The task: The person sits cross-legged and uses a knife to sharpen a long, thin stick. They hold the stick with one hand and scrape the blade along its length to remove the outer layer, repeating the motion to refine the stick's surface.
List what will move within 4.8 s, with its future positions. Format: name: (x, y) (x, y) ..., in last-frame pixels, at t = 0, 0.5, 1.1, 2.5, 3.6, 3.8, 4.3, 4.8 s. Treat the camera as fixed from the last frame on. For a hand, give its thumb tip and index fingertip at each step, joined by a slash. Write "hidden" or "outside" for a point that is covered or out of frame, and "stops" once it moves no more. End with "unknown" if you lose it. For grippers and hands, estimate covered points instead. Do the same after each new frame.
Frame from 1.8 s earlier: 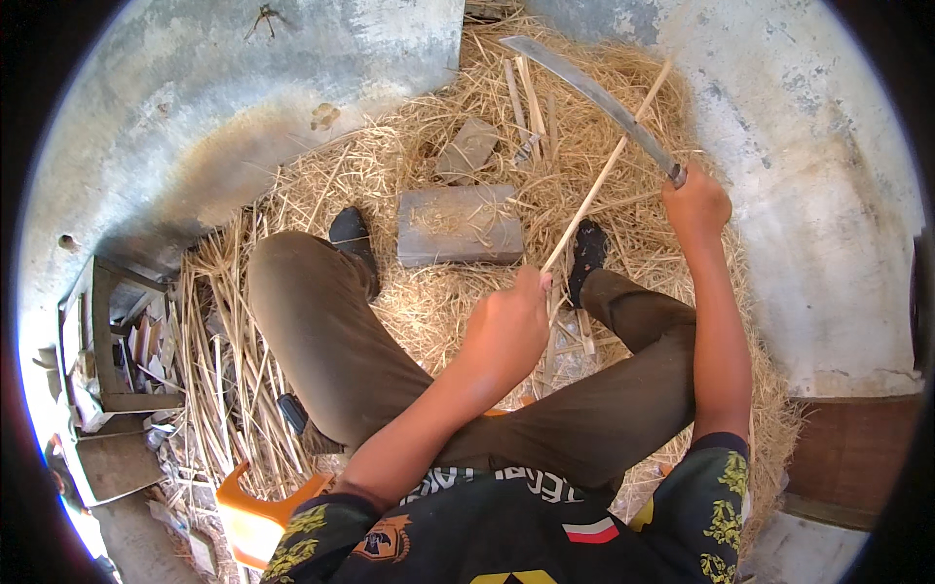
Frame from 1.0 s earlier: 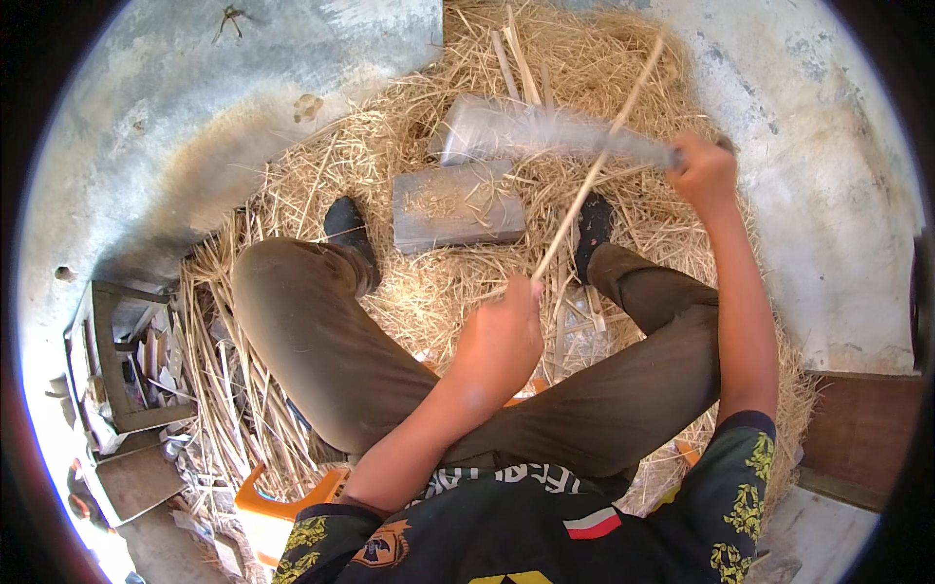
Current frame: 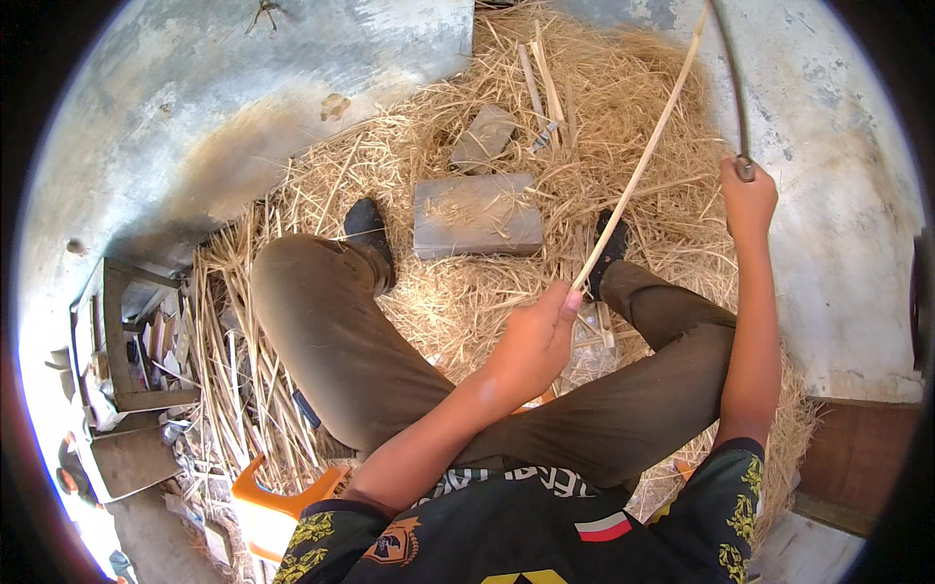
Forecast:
long thin bamboo stick: (653, 143) (577, 131) (569, 133) (612, 127) (684, 157) (635, 137) (643, 145) (624, 140)
machete with wooden handle: (738, 99) (547, 191) (544, 208) (594, 144) (752, 115) (658, 127) (714, 146) (635, 111)
left hand: (578, 298)/(567, 310) (548, 269)/(543, 289) (550, 269)/(543, 287) (554, 281)/(540, 302) (578, 307)/(560, 329) (561, 292)/(545, 309) (557, 292)/(540, 309) (537, 279)/(519, 292)
right hand: (725, 160)/(729, 172) (631, 195)/(638, 188) (635, 230)/(645, 224) (672, 201)/(683, 198) (720, 174)/(721, 201) (681, 194)/(692, 209) (704, 171)/(708, 188) (683, 184)/(694, 195)

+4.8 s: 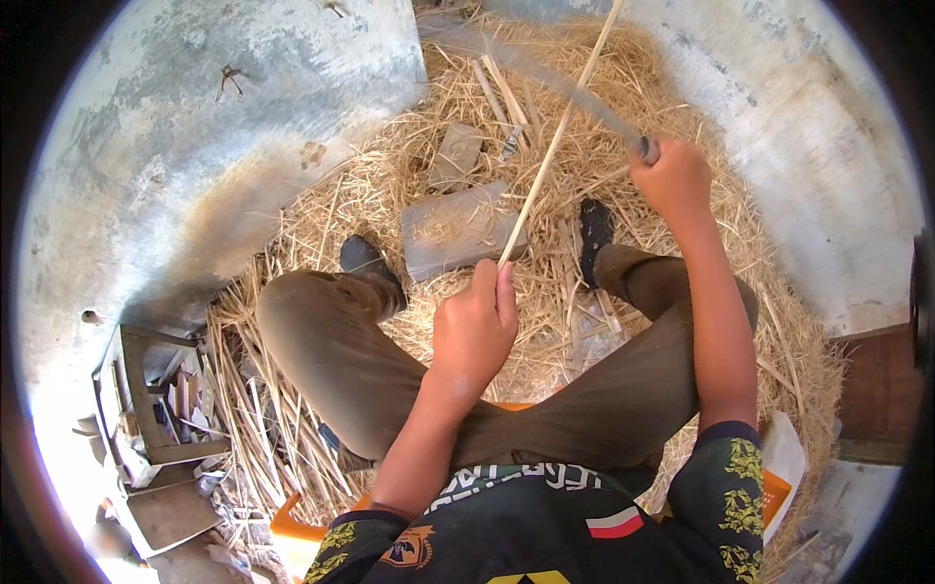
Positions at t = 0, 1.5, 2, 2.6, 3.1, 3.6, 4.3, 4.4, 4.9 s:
long thin bamboo stick: (564, 124) (559, 117) (598, 113) (609, 97) (627, 92) (617, 104) (574, 115) (567, 88) (521, 84)
machete with wooden handle: (577, 96) (577, 103) (555, 195) (559, 183) (623, 102) (621, 96) (605, 95) (551, 143) (535, 140)
right hand: (640, 152)/(654, 161) (636, 150)/(647, 154) (638, 164)/(654, 160) (651, 156)/(656, 153) (697, 143)/(711, 142) (689, 140)/(699, 146) (670, 155)/(679, 159) (637, 172)/(645, 169) (628, 149)/(642, 146)

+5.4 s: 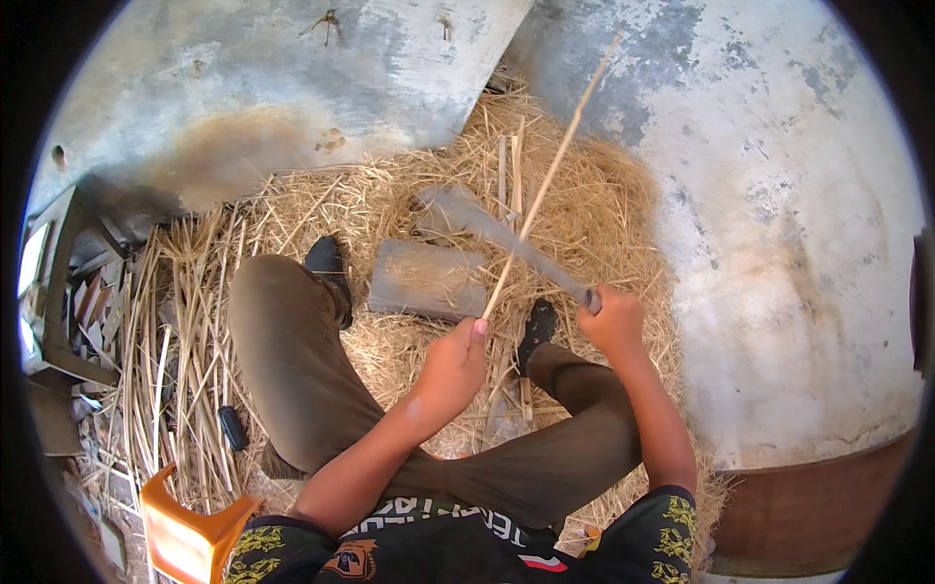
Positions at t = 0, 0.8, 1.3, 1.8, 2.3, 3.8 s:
long thin bamboo stick: (551, 174) (576, 202) (581, 218) (570, 192) (582, 174) (584, 212)
machete with wooden handle: (523, 250) (521, 264) (554, 228) (535, 242) (528, 252) (559, 215)
left hand: (485, 324)/(480, 345) (502, 340)/(494, 357) (505, 349)/(494, 368) (494, 339)/(483, 363) (494, 333)/(484, 350) (482, 339)/(467, 346)
right hand: (588, 302)/(600, 300) (586, 301)/(598, 304) (598, 286)/(607, 288) (601, 275)/(612, 278) (592, 290)/(606, 293) (598, 278)/(607, 281)

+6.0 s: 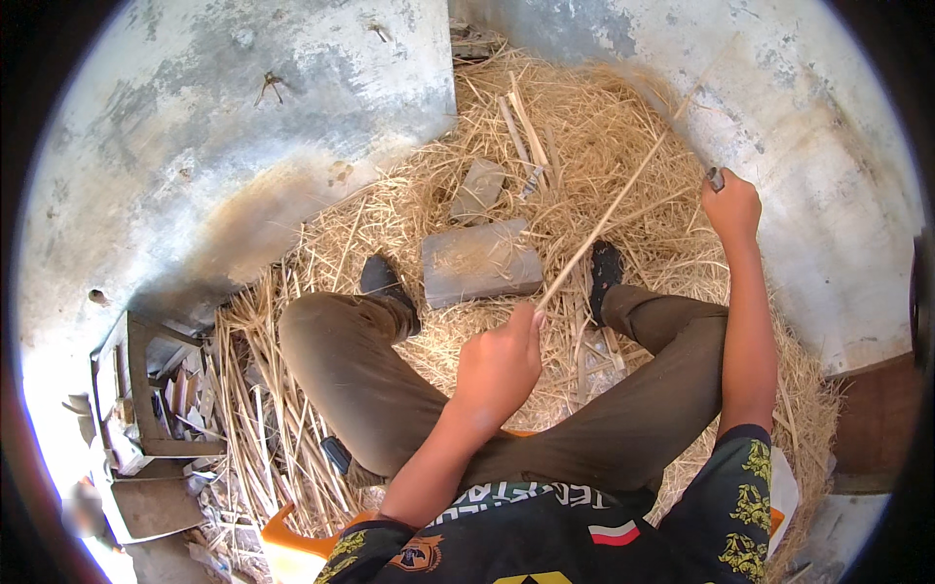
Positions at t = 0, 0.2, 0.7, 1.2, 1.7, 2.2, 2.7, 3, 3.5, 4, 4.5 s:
long thin bamboo stick: (640, 169) (644, 177) (639, 164) (596, 172) (552, 212) (558, 234) (588, 285) (474, 310) (199, 281) (202, 124) (340, 87)
machete with wooden handle: (690, 150) (655, 146) (671, 139) (661, 128) (669, 118) (621, 121) (634, 114) (538, 184) (366, 220) (387, 219) (481, 201)
left hand: (541, 321)/(528, 327) (540, 320)/(527, 326) (533, 316)/(519, 325) (441, 391)/(434, 401) (413, 473)/(410, 481) (421, 481)/(416, 489) (417, 488)/(408, 496) (287, 480)/(283, 497) unknown
right hand: (710, 180)/(719, 184) (708, 177)/(717, 178) (714, 181)/(723, 186) (714, 176)/(720, 172) (704, 168)/(714, 177) (661, 176)/(669, 189) (667, 175)/(677, 166) (615, 206)/(610, 187) (462, 251)/(477, 245) (447, 258)/(470, 251) (482, 271)/(497, 292)

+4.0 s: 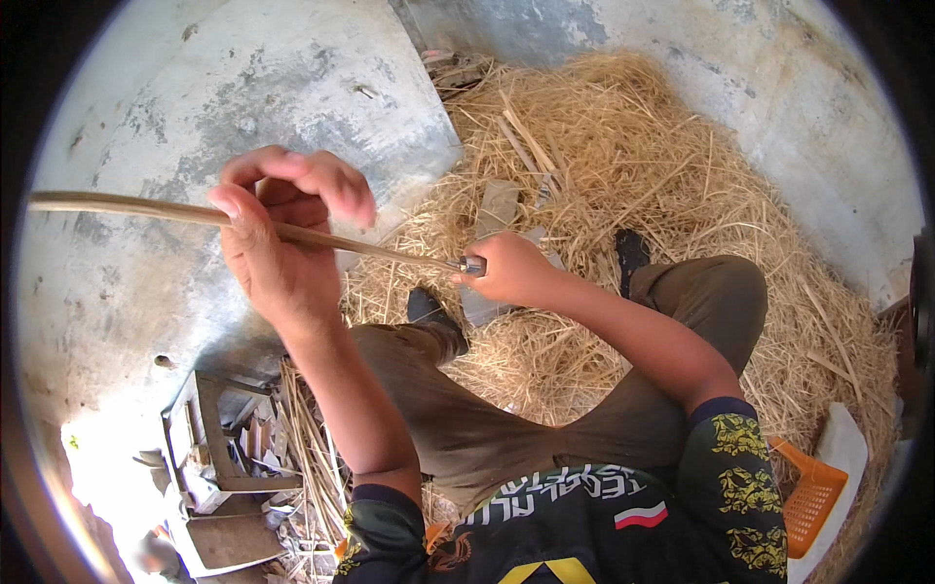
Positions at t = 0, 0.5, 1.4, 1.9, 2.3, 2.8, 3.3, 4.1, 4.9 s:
long thin bamboo stick: (234, 220) (326, 167) (315, 255) (325, 251) (324, 254) (324, 263) (324, 257) (308, 247) (298, 253)
machete with wooden handle: (402, 257) (478, 223) (422, 258) (441, 253) (454, 270) (458, 263) (470, 280) (481, 281) (476, 286)
left hand: (199, 210)/(289, 155) (266, 164)/(354, 179) (229, 270)/(293, 259) (229, 264)/(302, 254) (221, 276)/(296, 260) (208, 293)/(294, 271) (214, 287)/(298, 265) (211, 276)/(286, 252) (206, 274)/(273, 255)
right hand: (459, 279)/(479, 269) (492, 284)/(510, 300) (460, 329)/(478, 340) (469, 323)/(483, 330) (474, 316)/(487, 322) (478, 323)/(492, 330) (488, 320)/(500, 323) (501, 322)/(511, 323) (496, 329)/(505, 333)

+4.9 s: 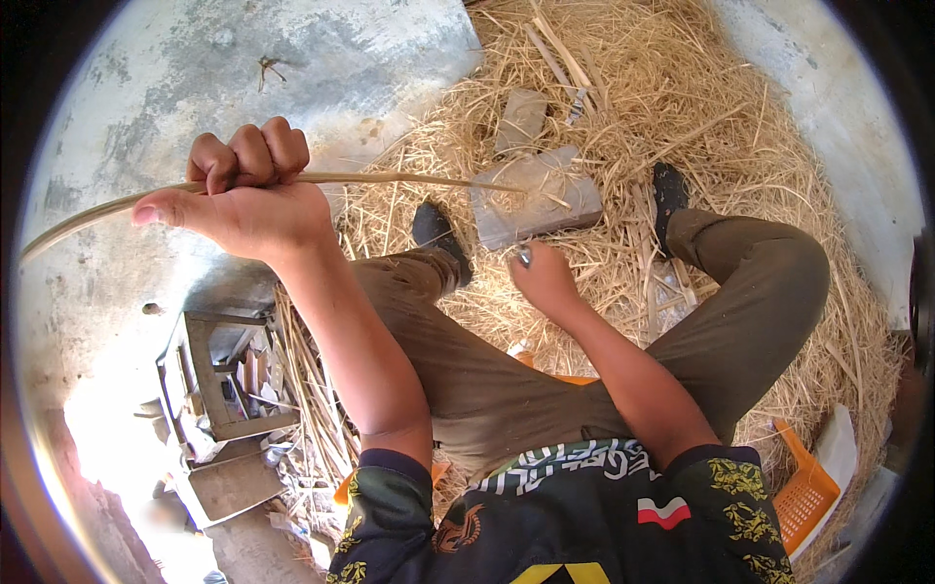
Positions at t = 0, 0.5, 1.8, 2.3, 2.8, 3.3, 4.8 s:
long thin bamboo stick: (256, 181) (242, 185) (270, 184) (278, 183) (279, 176) (264, 176) (254, 181)
machete with wooden handle: (494, 209) (505, 208) (444, 183) (459, 180) (489, 200) (507, 202) (519, 214)
left hand: (128, 241)/(224, 188) (130, 240)/(226, 194) (130, 254)/(227, 198) (131, 247)/(228, 196) (133, 243)/(243, 188) stops
right hand: (516, 261)/(525, 266) (525, 266)/(533, 268) (494, 254)/(506, 261) (499, 254)/(508, 266) (511, 258)/(522, 265) (529, 258)/(541, 264) (531, 259)/(536, 271)

